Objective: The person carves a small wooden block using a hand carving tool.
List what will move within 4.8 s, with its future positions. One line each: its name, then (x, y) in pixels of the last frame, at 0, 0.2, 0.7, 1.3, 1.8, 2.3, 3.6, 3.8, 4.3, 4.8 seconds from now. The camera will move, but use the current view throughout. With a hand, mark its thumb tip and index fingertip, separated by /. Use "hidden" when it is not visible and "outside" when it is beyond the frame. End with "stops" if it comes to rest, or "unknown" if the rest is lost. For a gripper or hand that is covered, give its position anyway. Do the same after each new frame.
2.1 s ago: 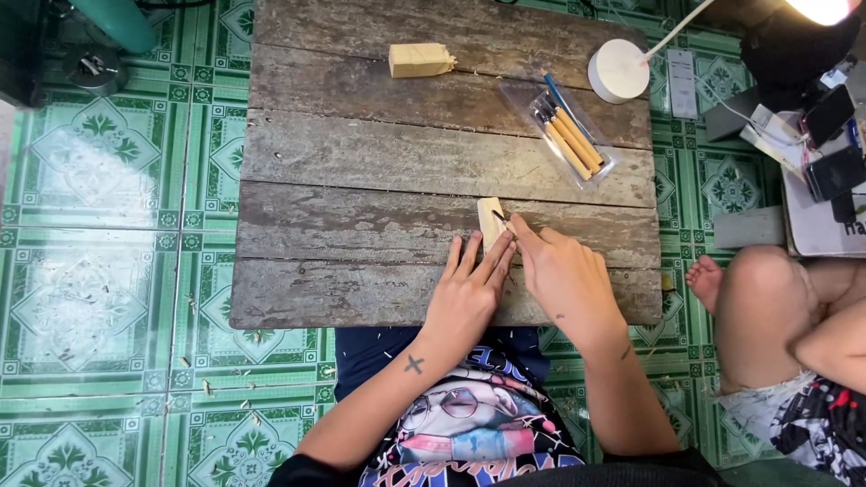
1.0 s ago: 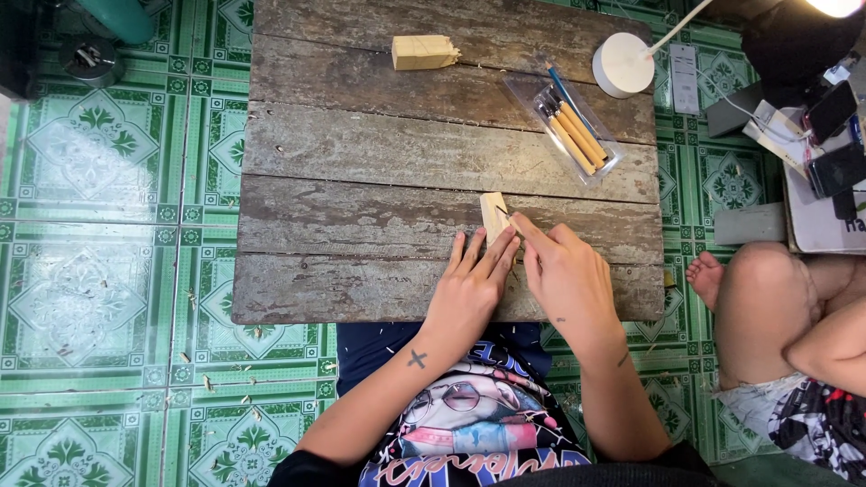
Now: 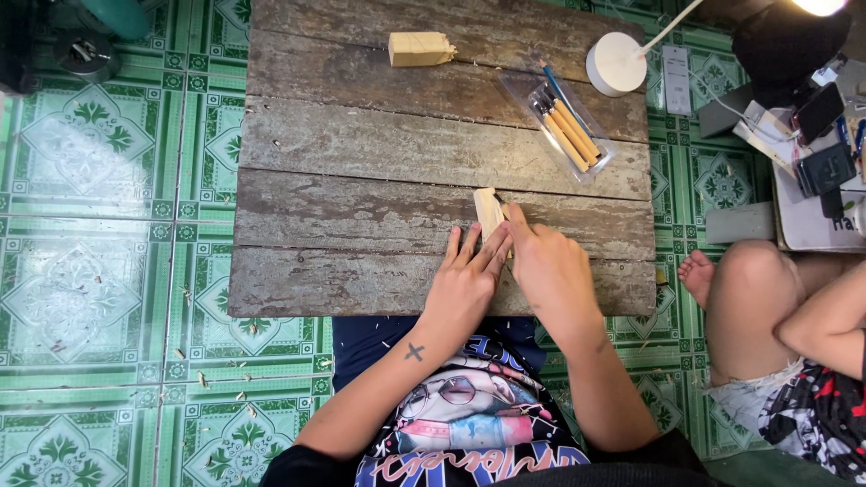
wooden-handled carving tool: (507, 212) (502, 199) (514, 217) (521, 208) (502, 198) (509, 199) (520, 220) (520, 222) (520, 225) (529, 231)
left hand: (495, 264)/(510, 238) (493, 264)/(511, 235) (495, 262)/(513, 233) (497, 262)/(516, 233) (495, 264)/(513, 237) (495, 264)/(515, 233) (499, 263)/(517, 232) (485, 273)/(514, 233) (477, 271)/(512, 235) (497, 272)/(514, 248)
right hand: (517, 233)/(508, 205) (514, 220)/(507, 200) (527, 237)/(519, 212) (535, 223)/(522, 202) (512, 220)/(505, 194) (521, 217)/(508, 196) (531, 236)/(519, 215) (531, 242)/(521, 216) (529, 246)/(519, 219) (540, 250)/(527, 221)

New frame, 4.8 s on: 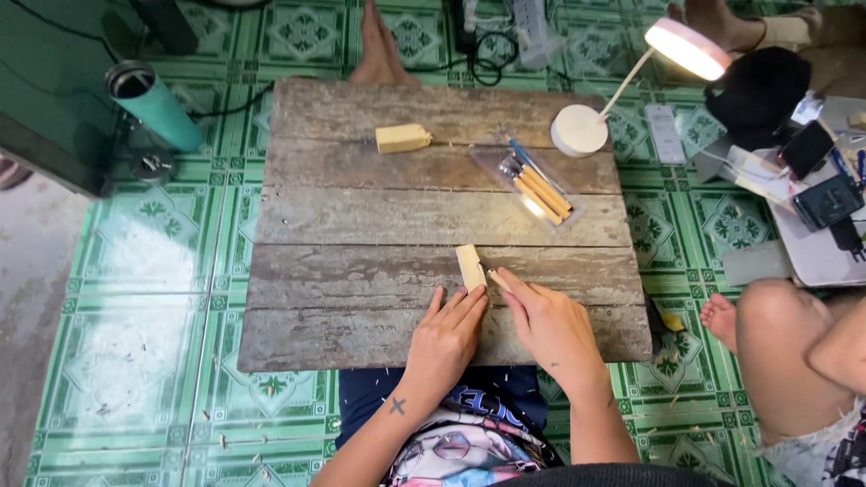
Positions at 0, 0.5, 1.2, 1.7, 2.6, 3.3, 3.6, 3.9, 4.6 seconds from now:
wooden-handled carving tool: (498, 280) (488, 286) (484, 283) (480, 283) (479, 281) (468, 257) (479, 277) (478, 275) (474, 265)
right hand: (508, 297)/(496, 272) (504, 310)/(487, 279) (499, 310)/(487, 280) (498, 324)/(484, 283) (496, 320)/(483, 279) (480, 285)/(470, 255) (499, 309)/(482, 275) (499, 311)/(483, 275) (492, 298)/(475, 263)

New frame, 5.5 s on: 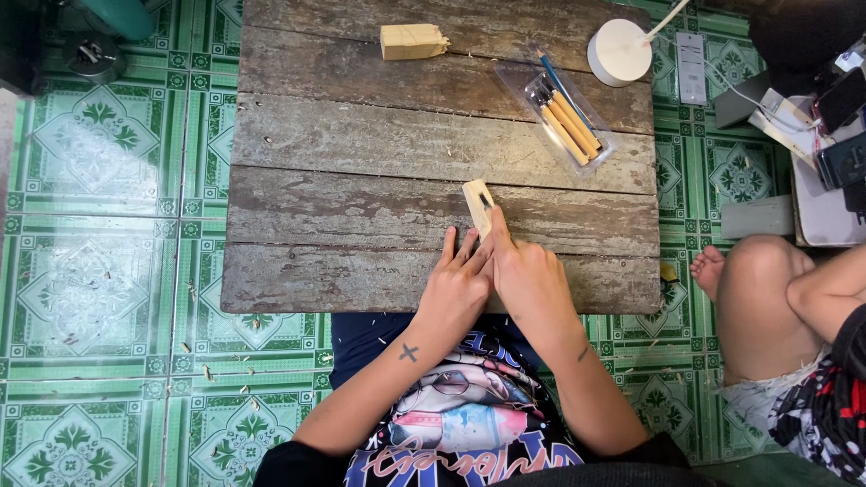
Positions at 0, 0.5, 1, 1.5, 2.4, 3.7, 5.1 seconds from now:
wooden-handled carving tool: (489, 211) (492, 216) (490, 216) (483, 194) (482, 194) (480, 190) (483, 201)
right hand: (502, 252)/(492, 211) (510, 248)/(495, 214) (506, 251)/(495, 213) (495, 215)/(486, 194) (496, 220)/(487, 195) (488, 214)/(485, 189) (492, 223)/(486, 199)

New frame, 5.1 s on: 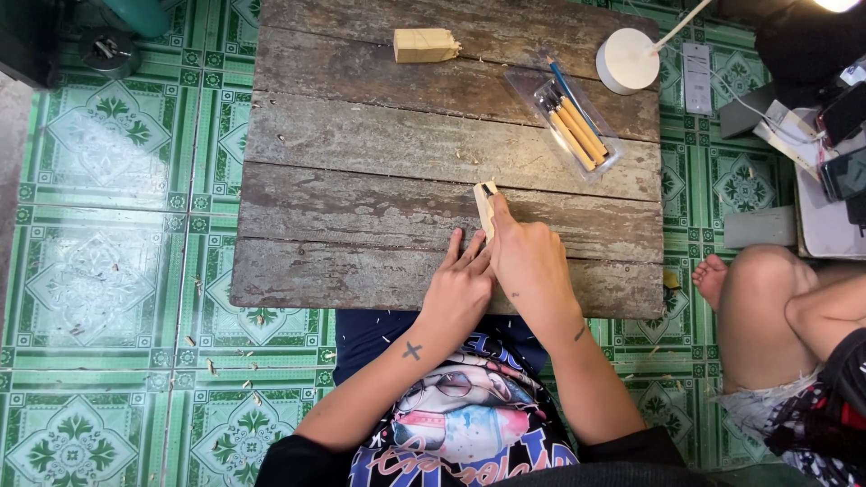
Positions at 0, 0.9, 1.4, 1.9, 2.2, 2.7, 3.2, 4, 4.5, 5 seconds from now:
wooden-handled carving tool: (491, 202) (541, 196) (588, 244) (595, 218) (577, 169) (530, 192) (531, 174) (533, 148) (524, 137) (518, 144)
left hand: (493, 270)/(501, 250) (500, 263)/(514, 235) (473, 246)/(489, 219) (455, 247)/(480, 215) (480, 240)/(484, 196) (485, 231)/(481, 203) (484, 232)/(481, 203) (472, 225)/(477, 186) (493, 208)/(484, 171) (519, 167)/(519, 157)
right hand: (500, 223)/(494, 200) (546, 212)/(540, 169) (574, 238)/(560, 241) (572, 210)/(565, 179) (596, 152)/(536, 158) (520, 139)/(519, 173) (494, 153)/(501, 191) (507, 141)/(514, 160) (497, 140)/(502, 162) (489, 149)/(501, 164)

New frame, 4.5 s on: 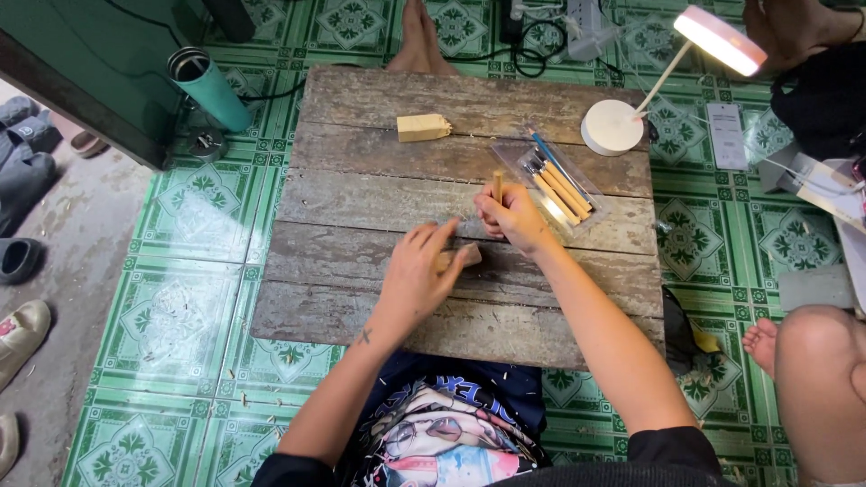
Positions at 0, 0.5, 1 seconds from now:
left hand: (464, 254)/(459, 222) (477, 217)/(479, 210) (453, 202)/(465, 186)

